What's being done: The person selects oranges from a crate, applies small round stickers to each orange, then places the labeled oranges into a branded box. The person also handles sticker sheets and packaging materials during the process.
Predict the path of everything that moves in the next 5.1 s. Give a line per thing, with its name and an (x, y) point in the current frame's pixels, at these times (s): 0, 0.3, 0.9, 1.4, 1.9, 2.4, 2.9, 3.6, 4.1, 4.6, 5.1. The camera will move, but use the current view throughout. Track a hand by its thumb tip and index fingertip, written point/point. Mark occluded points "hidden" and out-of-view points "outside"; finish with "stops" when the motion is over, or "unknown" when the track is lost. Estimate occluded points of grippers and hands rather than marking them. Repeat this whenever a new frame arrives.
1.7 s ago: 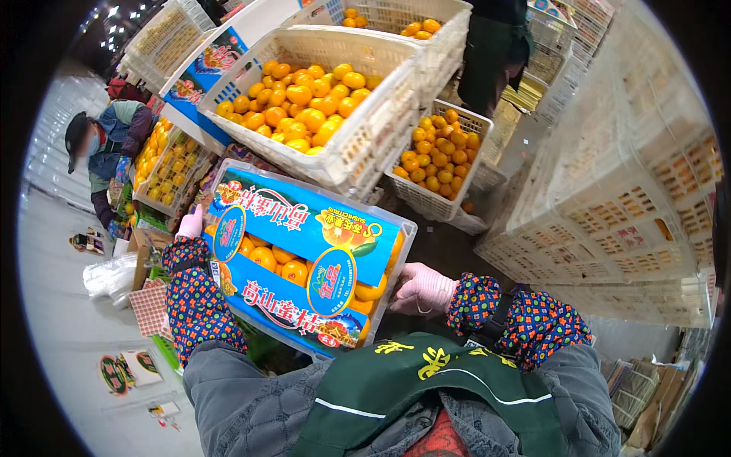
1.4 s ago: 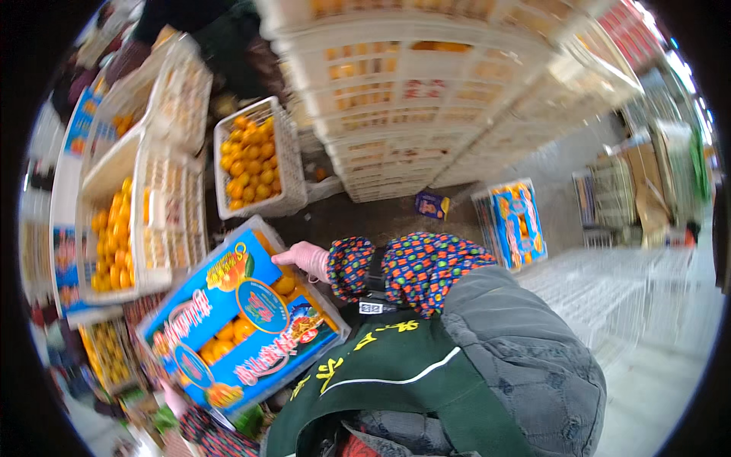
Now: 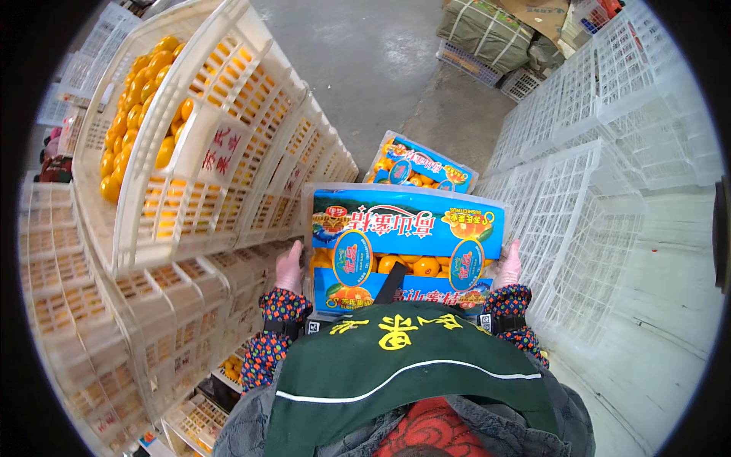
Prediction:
blue branded box of oranges: (405, 251) (420, 213) (422, 198) (422, 196) (422, 195) (424, 190) (442, 182) (460, 245) hidden hidden hidden
empty translucent plastic crate: (577, 246) (577, 246) (577, 246) (577, 246) (577, 246) (577, 246) (577, 246) (596, 288) outside outside outside
left hand: (297, 241)/(307, 246) (323, 182)/(329, 192) (336, 172)/(339, 180) (335, 182)/(336, 182) (341, 181)/(343, 181) (341, 177)/(343, 178) (386, 164)/(373, 140) (552, 223)/(563, 212) (419, 447)/outside outside outside
right hand: (518, 237)/(494, 241) (526, 241)/(504, 245) (509, 234)/(499, 238) (505, 234)/(503, 231) (508, 238)/(507, 236) (509, 233)/(507, 231) (482, 232)/(501, 229) (455, 445)/(483, 432) (329, 415)/(336, 422) (258, 417)/(261, 421) (255, 435)/(255, 430)

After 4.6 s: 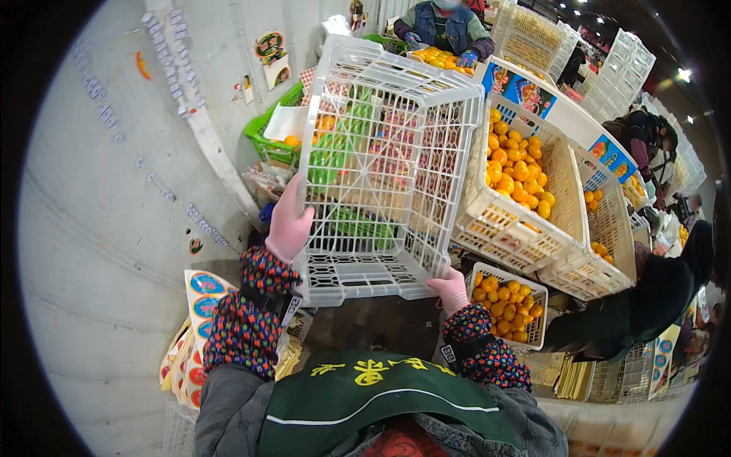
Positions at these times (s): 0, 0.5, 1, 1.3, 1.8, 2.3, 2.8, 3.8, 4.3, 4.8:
empty translucent plastic crate: (383, 171) (414, 144) (441, 136) stops
white and blue printed liner sheet: (565, 118) (565, 118) (565, 118) (564, 117) (558, 118) (555, 113) (555, 117) (553, 116) (554, 113) (467, 78)
left hand: (307, 207)/(301, 172) (362, 138)/(365, 123) (419, 87)/(421, 73) (500, 87)/(508, 78) (497, 91)/(507, 78) (501, 92)/(506, 86) (493, 88)/(501, 75) (495, 91)/(509, 80) (496, 91)/(494, 92) unknown
right hand: (428, 281)/(427, 266) (438, 229)/(441, 230) (550, 143)/(552, 134) (550, 109)/(550, 97) (545, 115)/(550, 99) (551, 119)/(552, 110) (555, 123)/(558, 106) (553, 124)/(559, 107) (567, 128)/(566, 126) (510, 101)/(510, 94)

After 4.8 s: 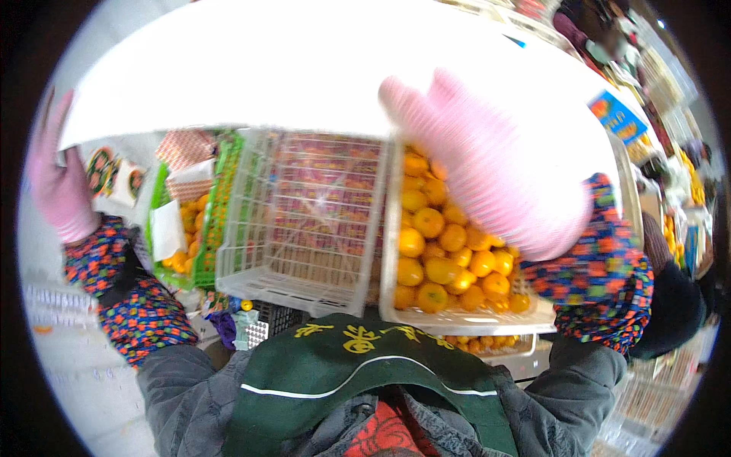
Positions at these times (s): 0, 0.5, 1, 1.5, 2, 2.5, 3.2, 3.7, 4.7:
white and blue printed liner sheet: (343, 74) (272, 182) (371, 201) (402, 199) (382, 197) (311, 188) (351, 186) (350, 186) (324, 213)
right hand: (438, 129)/(436, 106) (295, 267)/(298, 266) (307, 223)/(302, 217) (363, 162)/(367, 159) (316, 153)/(327, 150) (251, 156)/(278, 106) (259, 148)/(266, 127) (256, 148)/(262, 121) (225, 114)/(244, 101)

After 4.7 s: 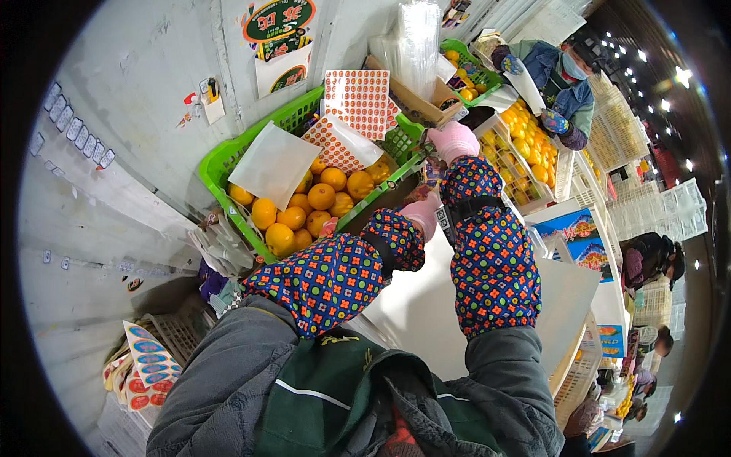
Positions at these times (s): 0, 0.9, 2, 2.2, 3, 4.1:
white and blue printed liner sheet: (457, 303) (458, 289) (430, 259) (447, 281) (439, 290) (426, 290)
left hand: (435, 197)/(425, 208) (402, 202)/(403, 185) (442, 248)/(426, 248) (489, 295)/(476, 281) (482, 283)/(493, 303) (483, 280)/(483, 281)
right hand: (429, 131)/(447, 136) (503, 287)/(548, 276) (439, 264)/(446, 246) (447, 324)/(483, 298) (408, 355)/(456, 345) (430, 347)/(441, 339)

